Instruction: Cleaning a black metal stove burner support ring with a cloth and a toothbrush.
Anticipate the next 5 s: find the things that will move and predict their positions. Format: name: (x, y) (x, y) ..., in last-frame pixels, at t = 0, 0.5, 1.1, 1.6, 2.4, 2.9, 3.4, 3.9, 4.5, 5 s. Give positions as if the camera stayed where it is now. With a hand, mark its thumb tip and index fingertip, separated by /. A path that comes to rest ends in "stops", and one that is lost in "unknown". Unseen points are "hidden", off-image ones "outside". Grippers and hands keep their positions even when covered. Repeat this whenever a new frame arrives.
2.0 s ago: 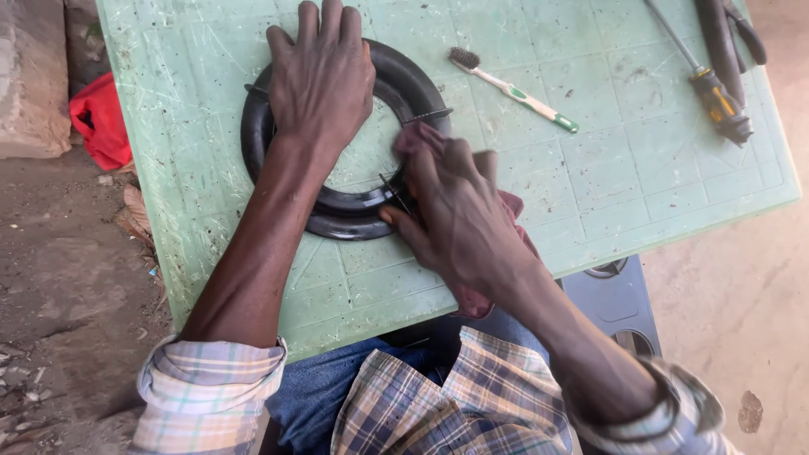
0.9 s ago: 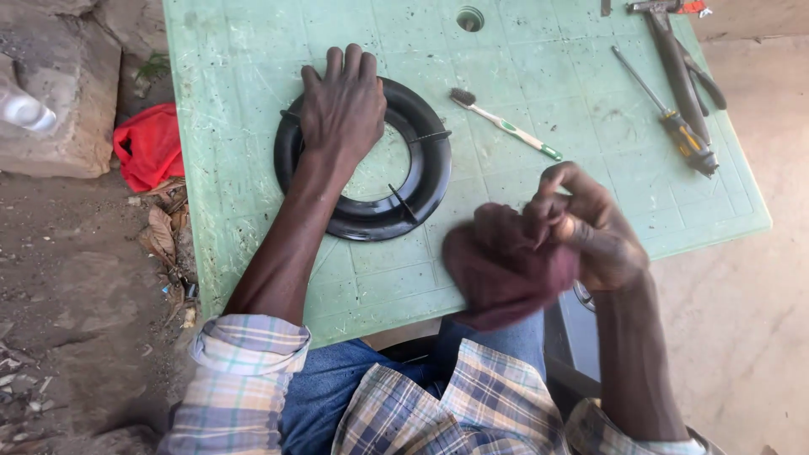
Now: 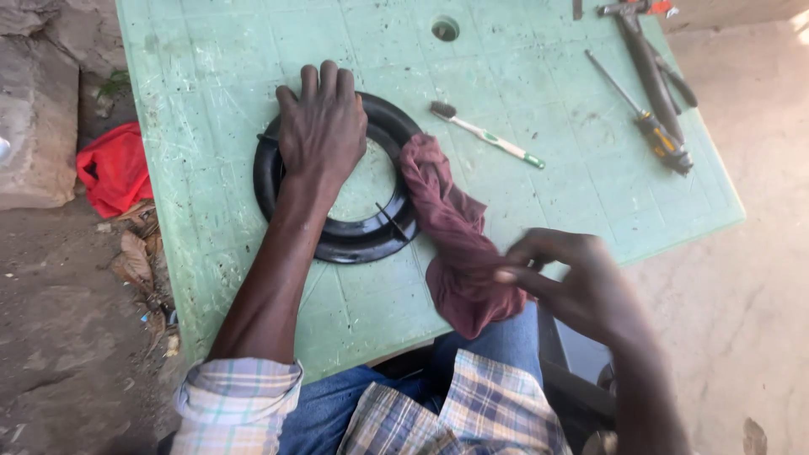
black metal burner support ring: (343, 177) (346, 178) (349, 184) (349, 184) (346, 184) (349, 171) (375, 179) (405, 208) (451, 256) (476, 212)
maroon cloth: (460, 240) (553, 277) (457, 223) (456, 224) (452, 214) (447, 201) (497, 216) (497, 206) (590, 189) (561, 235)
left hand: (365, 104)/(345, 86) (362, 107)/(344, 92) (366, 114)/(348, 95) (362, 113)/(347, 99) (366, 108)/(351, 97) (370, 101)/(353, 88) (409, 105)/(395, 79) (407, 105)/(371, 104) (307, 202)/(307, 253) (348, 215)/(362, 267)
right hand: (502, 279)/(508, 269) (601, 203)/(575, 214) (368, 205)/(388, 169) (354, 201)/(379, 178) (421, 169)/(413, 150) (446, 164)/(441, 144) (483, 179)/(488, 152) (512, 167)/(493, 165) (625, 148)/(606, 154) (609, 185)/(570, 158)

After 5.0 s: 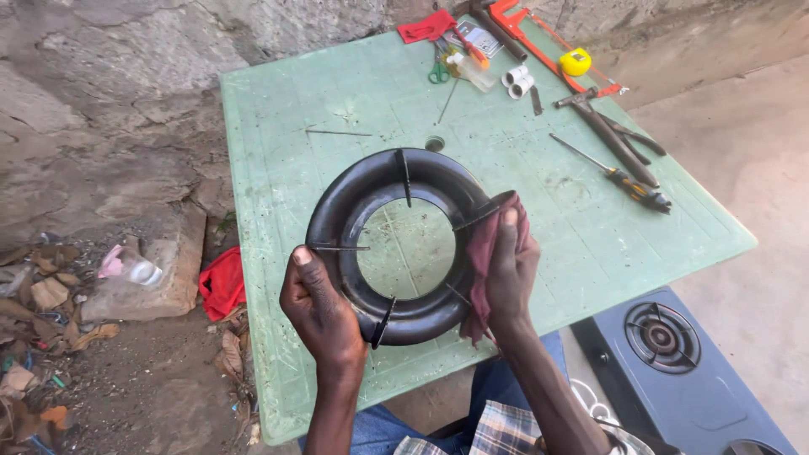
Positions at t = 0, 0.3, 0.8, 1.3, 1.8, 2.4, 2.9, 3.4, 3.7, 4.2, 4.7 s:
black metal burner support ring: (402, 246) (382, 224) (385, 205) (381, 236) (348, 234) (364, 256) (347, 248) (361, 242) (371, 252) (382, 273) (361, 251)
maroon cloth: (490, 259) (469, 280) (456, 298) (478, 263) (422, 243) (443, 236) (532, 268) (485, 237) (531, 199) (508, 247) (494, 243)
left hand: (301, 252)/(322, 288) (286, 259)/(320, 287) (289, 273)/(331, 284) (301, 260)/(348, 231) (295, 286)/(326, 243) (291, 306)/(332, 257) (281, 316)/(319, 261) (280, 306)/(327, 256) (282, 308)/(339, 257) (280, 289)/(342, 258) (277, 304)/(335, 250)
right hand: (504, 214)/(484, 204) (491, 278)/(475, 296) (485, 244)/(458, 231) (460, 217)/(455, 225) (429, 273)/(409, 248) (467, 263)/(422, 229) (510, 280)/(503, 263) (468, 205)/(464, 199) (518, 195)/(510, 172) (502, 256)/(513, 246) (512, 205)/(469, 197)

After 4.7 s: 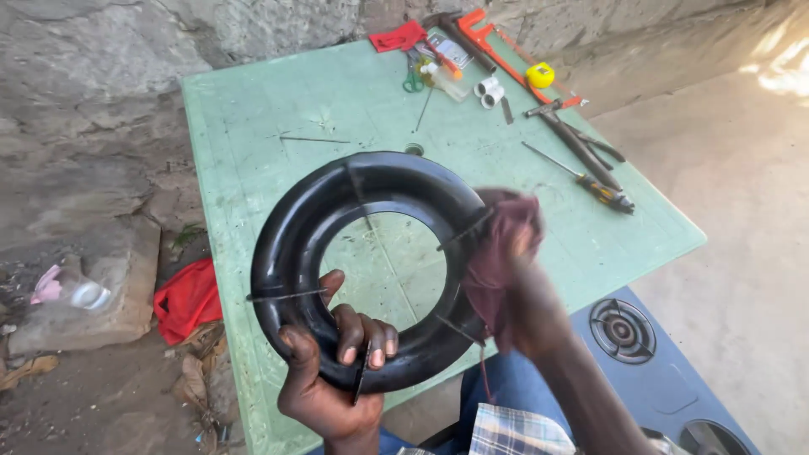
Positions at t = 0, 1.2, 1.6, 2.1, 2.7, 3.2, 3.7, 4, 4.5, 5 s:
black metal burner support ring: (372, 272) (334, 271) (319, 275) (312, 277) (332, 262) (339, 263) (306, 272) (293, 267) (322, 250) (297, 244)
maroon cloth: (501, 259) (445, 236) (407, 265) (423, 312) (417, 347) (376, 277) (386, 337) (389, 364) (406, 313) (495, 364)
left hand: (289, 332)/(342, 272) (269, 346)/(308, 279) (259, 354)/(288, 280) (244, 370)/(286, 289) (326, 374)/(314, 292) (380, 366)/(329, 304) (351, 345)/(299, 301) (296, 360)/(269, 297) (287, 342)/(294, 275) (245, 353)/(266, 286)
right hand: (520, 222)/(470, 214) (446, 269)/(427, 245) (429, 286)/(404, 247) (412, 334)/(406, 275) (431, 369)/(413, 310) (404, 333)/(398, 288) (381, 369)/(372, 297) (380, 411)/(354, 340) (408, 351)/(392, 287) (480, 384)/(466, 342)

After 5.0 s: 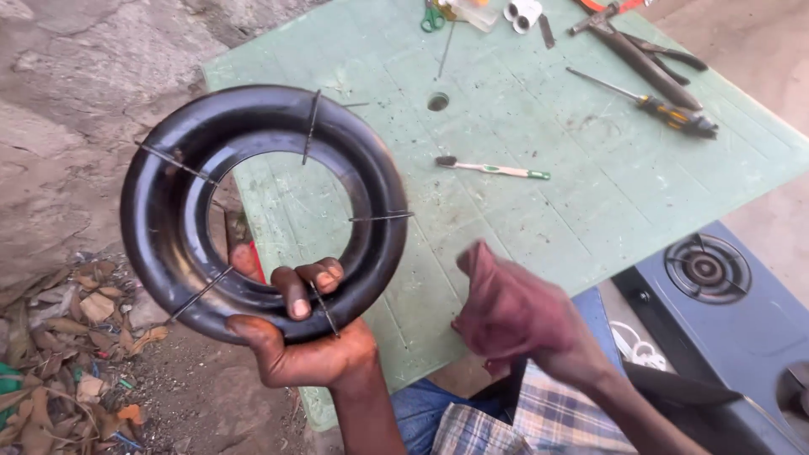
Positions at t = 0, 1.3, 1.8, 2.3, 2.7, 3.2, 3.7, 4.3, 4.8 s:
black metal burner support ring: (265, 214) (361, 236) (324, 234) (367, 220) (327, 223) (312, 211) (318, 235) (383, 248) (345, 239)
maroon cloth: (508, 310) (593, 155) (445, 321) (436, 291) (425, 296) (517, 267) (452, 283) (504, 194) (432, 277)
left hand: (223, 331)/(244, 259) (277, 293)/(307, 286) (335, 308)/(330, 288) (394, 328)/(394, 302) (367, 292)/(351, 280) (231, 356)/(268, 264) (237, 366)/(273, 284) (256, 306)/(315, 259) (359, 297)/(352, 295)
right hand: (491, 331)/(478, 289) (572, 161)/(593, 138) (418, 338)/(404, 288) (424, 286)/(426, 270) (417, 313)/(402, 281) (510, 321)/(488, 279) (435, 262)/(410, 251) (468, 195)/(459, 189) (447, 311)/(421, 253)

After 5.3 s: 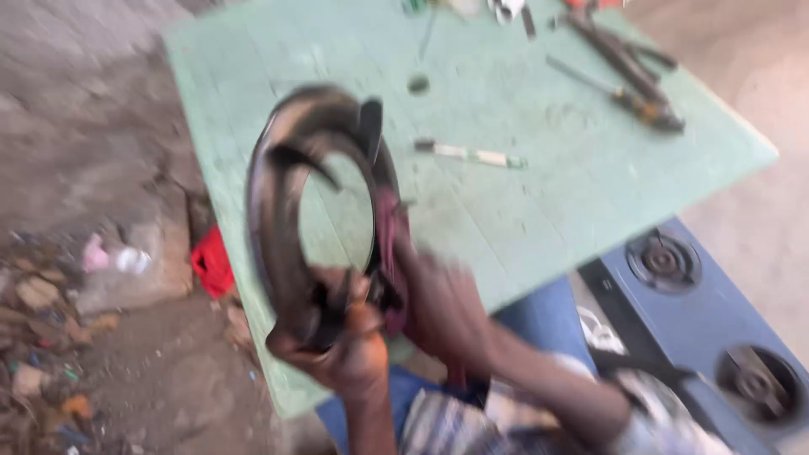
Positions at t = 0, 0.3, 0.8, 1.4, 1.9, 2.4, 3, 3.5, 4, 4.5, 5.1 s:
black metal burner support ring: (324, 215) (335, 213) (260, 200) (324, 223) (350, 238) (293, 218) (311, 221) (261, 206) (271, 226) (314, 244) (312, 225)
maroon cloth: (394, 263) (395, 244) (473, 271) (492, 226) (499, 194) (427, 257) (379, 253) (483, 309) (446, 299) (504, 291) (446, 302)
left hand: (362, 296)/(316, 293) (363, 312)/(331, 311) (206, 348)/(265, 305) (207, 391)/(267, 250) (233, 303)/(284, 238) (289, 326)/(277, 255) (290, 355)/(295, 255) (203, 374)/(222, 269) (216, 387)/(234, 273) (229, 353)/(269, 270) (267, 361)/(273, 275)
right hand: (409, 309)/(392, 247) (409, 282)/(397, 221) (470, 301)/(466, 314) (467, 237)/(446, 204) (504, 177)/(481, 164) (412, 289)/(391, 229) (385, 292)/(380, 220) (438, 292)/(433, 245) (432, 244)/(432, 227) (477, 240)/(469, 238) (431, 281)/(415, 248)

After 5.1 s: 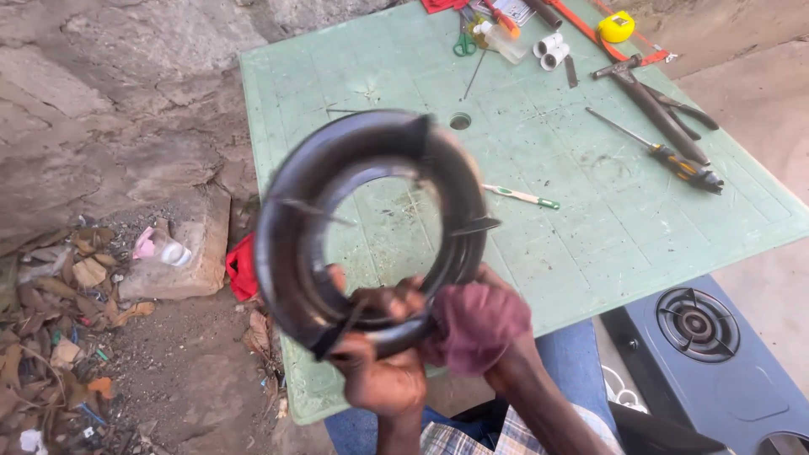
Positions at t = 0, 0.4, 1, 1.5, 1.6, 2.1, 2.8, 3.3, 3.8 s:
black metal burner support ring: (370, 234) (412, 276) (407, 269) (347, 243) (346, 246) (351, 244) (463, 239) (372, 236) (392, 251)
maroon cloth: (478, 325) (507, 301) (520, 261) (468, 322) (445, 293) (453, 338) (525, 288) (444, 288) (452, 312)
left hand: (319, 342)/(331, 272) (320, 291)/(355, 261) (338, 315)/(344, 273) (309, 333)/(320, 286) (331, 336)/(332, 285) (353, 333)/(351, 290) (407, 332)/(399, 294) (363, 315)/(355, 283) (390, 302)/(394, 278)
right hand: (466, 302)/(454, 271) (482, 292)/(480, 258) (518, 238)/(500, 234) (483, 305)/(500, 260) (432, 314)/(454, 249) (426, 307)/(426, 294) (551, 296)/(536, 266) (465, 329)/(449, 289) (447, 338)/(448, 289)

